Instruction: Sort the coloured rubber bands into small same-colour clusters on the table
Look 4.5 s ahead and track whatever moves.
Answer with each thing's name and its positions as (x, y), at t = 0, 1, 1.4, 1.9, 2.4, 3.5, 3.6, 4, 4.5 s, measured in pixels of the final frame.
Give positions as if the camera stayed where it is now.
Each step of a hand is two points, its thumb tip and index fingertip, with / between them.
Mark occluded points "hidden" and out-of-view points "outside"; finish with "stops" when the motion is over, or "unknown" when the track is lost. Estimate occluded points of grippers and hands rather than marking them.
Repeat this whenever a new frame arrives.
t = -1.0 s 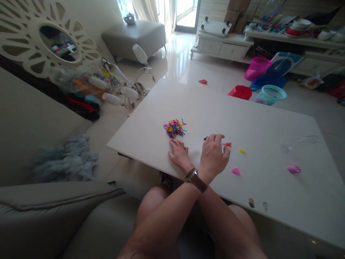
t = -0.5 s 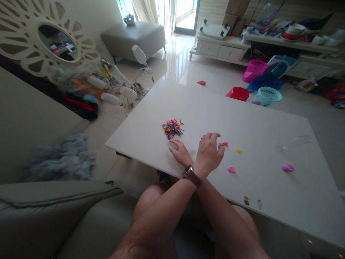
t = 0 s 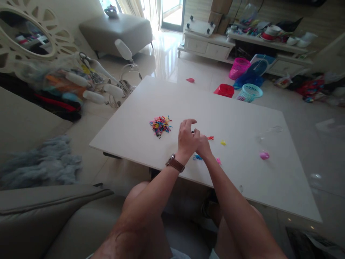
pink rubber band: (180, 145) (221, 159) hidden hidden hidden hidden hidden hidden hidden
black rubber band: hidden hidden hidden hidden (158, 137) (192, 133) (193, 132) hidden hidden
left hand: (194, 130)/(198, 123) (191, 138)/(191, 137) (180, 138)/(177, 134) (167, 146)/(162, 142) (168, 146)/(163, 142) (198, 142)/(195, 137) (199, 142)/(195, 136) (201, 142)/(197, 134) (221, 136)/(224, 134)
right hand: (193, 136)/(191, 137) (222, 160)/(221, 161) (220, 159)/(220, 161) (215, 155)/(213, 156) (217, 156)/(214, 156) (218, 157)/(215, 156) (219, 157)/(215, 156) (220, 158)/(216, 156) (214, 157)/(211, 156)

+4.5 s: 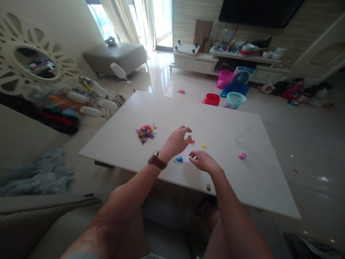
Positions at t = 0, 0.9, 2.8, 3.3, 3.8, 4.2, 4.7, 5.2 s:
left hand: (189, 138)/(192, 136) (178, 155)/(181, 156) (144, 133)/(147, 134) (141, 137)/(142, 139) (146, 145)/(144, 147) (142, 142)/(143, 143) (144, 141)/(143, 139) (146, 140)/(146, 137)
right hand: (190, 158)/(189, 158) (155, 154)/(153, 146) (185, 159)/(181, 157) (185, 155)/(184, 153) (187, 153)/(186, 152) stops

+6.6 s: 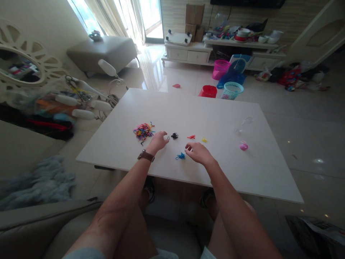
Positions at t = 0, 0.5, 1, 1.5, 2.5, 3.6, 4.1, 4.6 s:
left hand: (167, 140)/(168, 135) (161, 143)/(162, 140) (165, 146)/(165, 145) (166, 146)/(166, 146) (182, 147)/(184, 149) (188, 159)/(186, 165) (179, 148)/(176, 157) (177, 145)/(174, 154)
right hand: (186, 151)/(185, 151) (177, 151)/(175, 147) (168, 147)/(167, 142) (170, 145)/(170, 140) (155, 150)/(153, 144) (144, 144)/(142, 134) (143, 139)/(142, 135) (144, 138)/(144, 139)

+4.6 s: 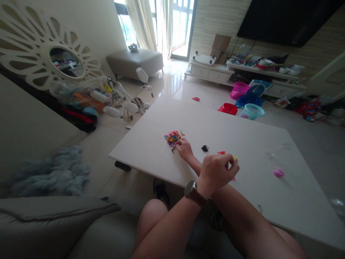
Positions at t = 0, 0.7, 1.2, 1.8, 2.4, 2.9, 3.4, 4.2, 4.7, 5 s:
blue rubber band: (176, 143) (177, 144) (205, 146) (224, 162) (224, 159) (215, 168) (212, 168) hidden hidden hidden
pink rubber band: hidden (177, 145) (194, 151) (223, 161) (223, 156) (218, 153) (219, 153) (229, 171) (231, 173) hidden
left hand: (235, 160)/(229, 169) (232, 159)/(226, 168) (207, 141)/(207, 147) (225, 161)/(224, 161) (227, 156)/(221, 153) (221, 153)/(217, 151) (220, 154)/(217, 152) (228, 171)/(228, 171) (229, 173)/(231, 172) (221, 165)/(221, 163)
right hand: (176, 145)/(175, 145) (177, 146)/(176, 145) (203, 151)/(204, 151) (226, 161)/(225, 161) (225, 158)/(224, 158) (218, 171)/(215, 169) (216, 171)/(212, 168) (243, 154)/(240, 154) stops

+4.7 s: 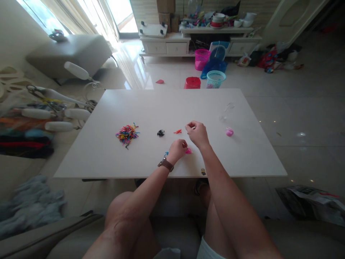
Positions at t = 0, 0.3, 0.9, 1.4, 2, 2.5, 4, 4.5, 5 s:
black rubber band: hidden hidden hidden (126, 143) (148, 137) (159, 134) hidden hidden hidden
left hand: (185, 149)/(186, 148) (175, 145)/(176, 143) (133, 149)/(131, 153) (125, 144)/(127, 144) (147, 139)/(149, 137) (160, 139)/(161, 133) (150, 137)/(153, 134) (149, 136)/(153, 134) (154, 136)/(157, 134)
right hand: (187, 127)/(185, 129) (185, 127)/(184, 130) (178, 130)/(177, 133) (174, 131)/(173, 134) (175, 132)/(174, 135) (178, 133)/(177, 136) (132, 145)/(130, 136) (128, 144)/(123, 136) unknown

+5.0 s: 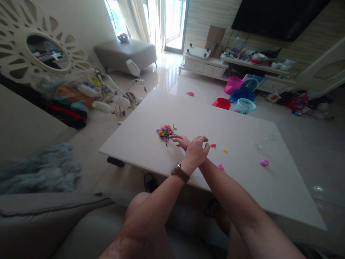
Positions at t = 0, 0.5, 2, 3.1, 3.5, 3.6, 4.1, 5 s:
blue rubber band: hidden hidden (169, 140) (184, 142) (202, 161) (204, 161) (203, 160) hidden
left hand: (207, 143)/(209, 143) (204, 143)/(207, 142) (176, 148)/(170, 143) (185, 144)/(183, 144) (202, 160)/(197, 164) (204, 161)/(197, 165) (201, 162)/(203, 161) (200, 164)/(203, 158)

